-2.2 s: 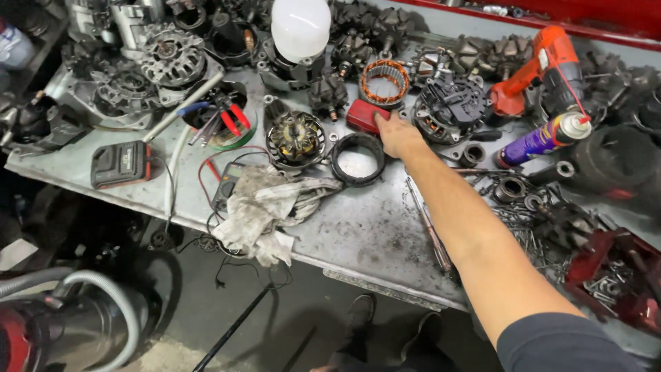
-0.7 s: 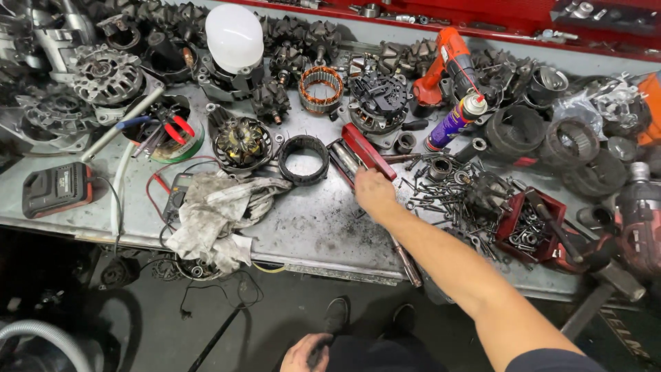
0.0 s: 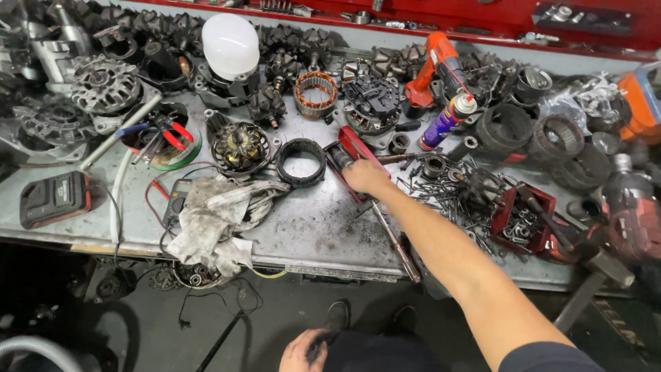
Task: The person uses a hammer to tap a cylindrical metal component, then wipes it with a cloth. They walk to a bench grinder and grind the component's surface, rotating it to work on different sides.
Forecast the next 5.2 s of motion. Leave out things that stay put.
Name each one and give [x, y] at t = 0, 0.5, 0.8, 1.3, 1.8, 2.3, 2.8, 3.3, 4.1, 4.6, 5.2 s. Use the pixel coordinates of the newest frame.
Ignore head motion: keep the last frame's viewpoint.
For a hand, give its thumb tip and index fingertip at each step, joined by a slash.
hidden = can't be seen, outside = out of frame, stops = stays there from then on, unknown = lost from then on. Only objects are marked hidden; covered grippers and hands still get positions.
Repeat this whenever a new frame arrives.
cylindrical steel impact driver: [343, 160] [363, 220] [392, 293] [444, 248] [452, 228] [460, 245] [460, 257] [480, 245] [486, 255] [478, 257] [481, 264]
small cross-peen hammer: [543, 217] [543, 217] [543, 217] [543, 217] [543, 217] [543, 217] [543, 217] [543, 217] [542, 206] outside [539, 281]
left hand: [324, 349]/[327, 334] [337, 282]/[342, 261] [374, 253]/[376, 269] [468, 229]/[447, 229] [491, 231]/[467, 222] [494, 262]/[484, 238] [482, 267]/[494, 251] [485, 267]/[480, 233] [496, 285]/[493, 270] [489, 271]/[483, 266] [492, 275]/[485, 268]
right hand: [349, 169]/[359, 177] [389, 251]/[389, 257] [416, 306]/[419, 309] [469, 279]/[465, 266] [449, 265]/[453, 259] [452, 271]/[457, 265] [453, 271]/[461, 271] [496, 244]/[493, 231] [544, 230]/[548, 237] [618, 292]/[616, 314] [552, 325]/[556, 349]

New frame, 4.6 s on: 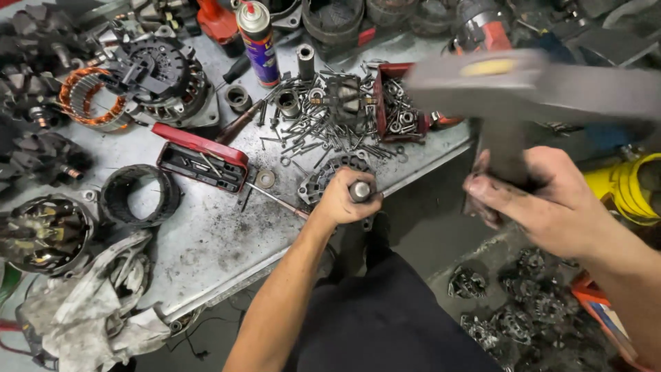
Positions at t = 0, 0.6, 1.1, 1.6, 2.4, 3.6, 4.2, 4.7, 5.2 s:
cylindrical steel impact driver: [360, 191] [367, 196] [363, 196] [362, 192] [372, 184] [367, 188] [363, 188] [365, 191] [366, 186]
small cross-peen hammer: [508, 119] [417, 190] [419, 196] [431, 190] [432, 189] [419, 197] [462, 178] [546, 140] [498, 155]
left hand: [376, 200]/[368, 199] [381, 202]/[371, 200] [378, 198]/[361, 198] [377, 196]/[366, 195] [388, 197]/[388, 192] [377, 203]/[360, 196] [376, 200]/[369, 197] [379, 198]/[373, 190] [382, 192]/[372, 187]
right hand: [467, 194]/[475, 215] [443, 231]/[455, 250] [442, 238]/[464, 257] [450, 238]/[460, 256] [451, 236]/[478, 262] [432, 239]/[451, 256] [453, 227]/[476, 258] [476, 208]/[478, 220] [450, 215]/[458, 231]

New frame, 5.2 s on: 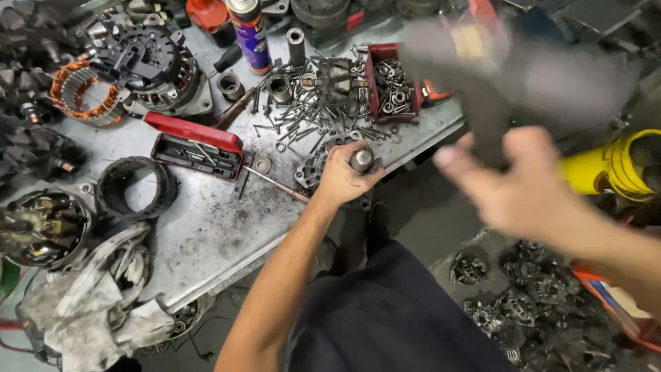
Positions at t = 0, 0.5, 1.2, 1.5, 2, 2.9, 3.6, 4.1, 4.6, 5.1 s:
cylindrical steel impact driver: [362, 160] [361, 159] [350, 160] [342, 153] [355, 157] [327, 154] [353, 166] [349, 168] [363, 166] [367, 164]
small cross-peen hammer: [491, 103] [427, 141] [387, 126] [393, 124] [407, 129] [404, 81] [382, 79] stops
left hand: [378, 166]/[369, 161] [359, 182]/[365, 145] [373, 168]/[361, 171] [359, 142]/[357, 153] [370, 177]/[367, 139] [357, 159]/[343, 158] [331, 213]/[315, 153] stops
right hand: [446, 172]/[455, 189] [441, 180]/[469, 205] [400, 163]/[431, 184] [405, 163]/[439, 181] [420, 166]/[453, 187] [404, 103]/[417, 88] [367, 164]/[353, 159] [354, 168]/[353, 168] [360, 173]/[377, 161] [349, 172]/[380, 160]

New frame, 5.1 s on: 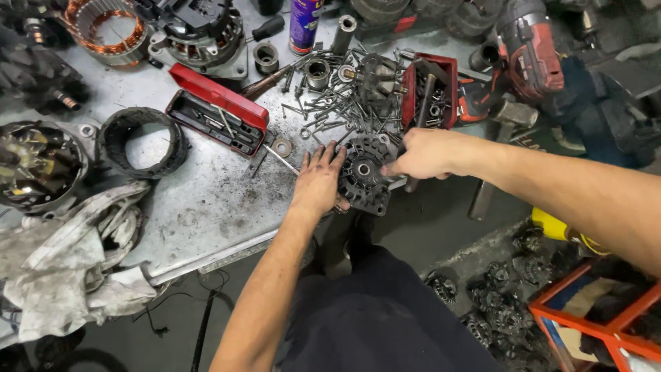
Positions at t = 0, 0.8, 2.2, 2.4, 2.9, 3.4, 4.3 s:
cylindrical steel impact driver: [398, 173] hidden [399, 154] [401, 156] [394, 155] [385, 153] [410, 148]
left hand: [345, 212]/[341, 149] [345, 213]/[341, 149] [371, 204]/[375, 159] [370, 204]/[376, 162] [370, 207]/[376, 160] [374, 206]/[372, 148] [427, 161]/[411, 158]
right hand: [380, 178]/[410, 172] [390, 183]/[402, 177] [409, 162]/[417, 156] [407, 162]/[413, 159] [401, 153]/[414, 144] [395, 149]/[399, 147] [466, 180]/[482, 182]

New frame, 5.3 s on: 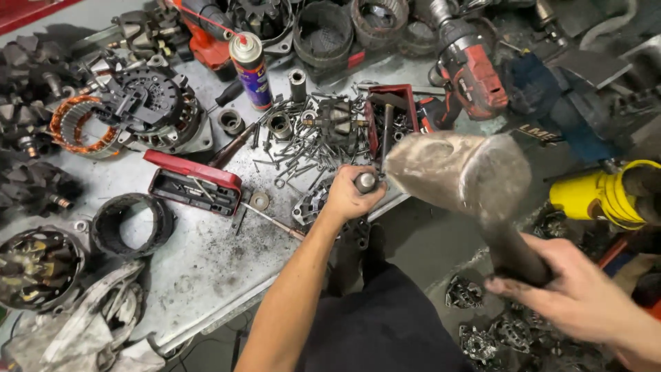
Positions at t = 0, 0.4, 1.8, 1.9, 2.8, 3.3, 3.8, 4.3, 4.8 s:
cylindrical steel impact driver: [366, 183] [366, 186] [383, 190] [384, 190] [363, 180] [360, 178] [349, 173] [340, 196] [333, 202]
large long-handled sledgehammer: [496, 222] [430, 216] [435, 215] [461, 204] [481, 219] [482, 253] [510, 251] [585, 176] [584, 72]
left hand: [382, 189]/[375, 183] [386, 196]/[380, 193] [392, 201]/[391, 182] [392, 199]/[390, 184] [374, 197]/[379, 183] [377, 175]/[371, 181] [360, 193]/[360, 163] [372, 202]/[355, 182] [362, 204]/[350, 185]
right hand: [503, 292]/[497, 280] [460, 277]/[474, 281] [475, 288]/[472, 284] [490, 291]/[498, 292] [491, 289]/[496, 290] [494, 315]/[501, 319] [511, 311]/[515, 312] [544, 183]/[535, 189] [563, 60]/[538, 80]

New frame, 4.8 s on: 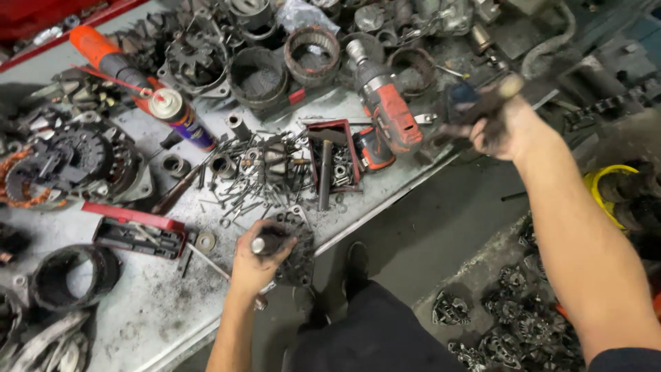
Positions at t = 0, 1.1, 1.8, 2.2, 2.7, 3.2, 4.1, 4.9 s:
red metal tool case: [137, 230] [137, 230] [137, 230] [137, 230] [142, 224] [131, 231] [84, 228] [84, 228]
cylindrical steel impact driver: [263, 245] [293, 222] [234, 214] [124, 259] hidden hidden hidden hidden
large long-handled sledgehammer: [470, 119] [422, 158] stops
long brown-handled screwdriver: [225, 275] [225, 275] [225, 275] [225, 275] [225, 275] [225, 275] [221, 274] [319, 287]
short dark metal bar: [188, 259] [188, 259] [188, 259] [188, 259] [188, 259] [188, 259] [192, 253] [188, 223]
left hand: [294, 245]/[281, 226] [318, 238]/[299, 210] [263, 221]/[250, 209] [141, 243]/[144, 247] [146, 237]/[131, 241] [184, 236]/[164, 226] [199, 273]/[182, 264] [183, 233]/[193, 239]
right hand: [483, 92]/[466, 110] [534, 111]/[533, 110] [433, 199]/[439, 194] [389, 254]/[391, 243] [395, 283]/[396, 273] [287, 315]/[301, 296] [249, 308]/[266, 283] [361, 315]/[361, 307]

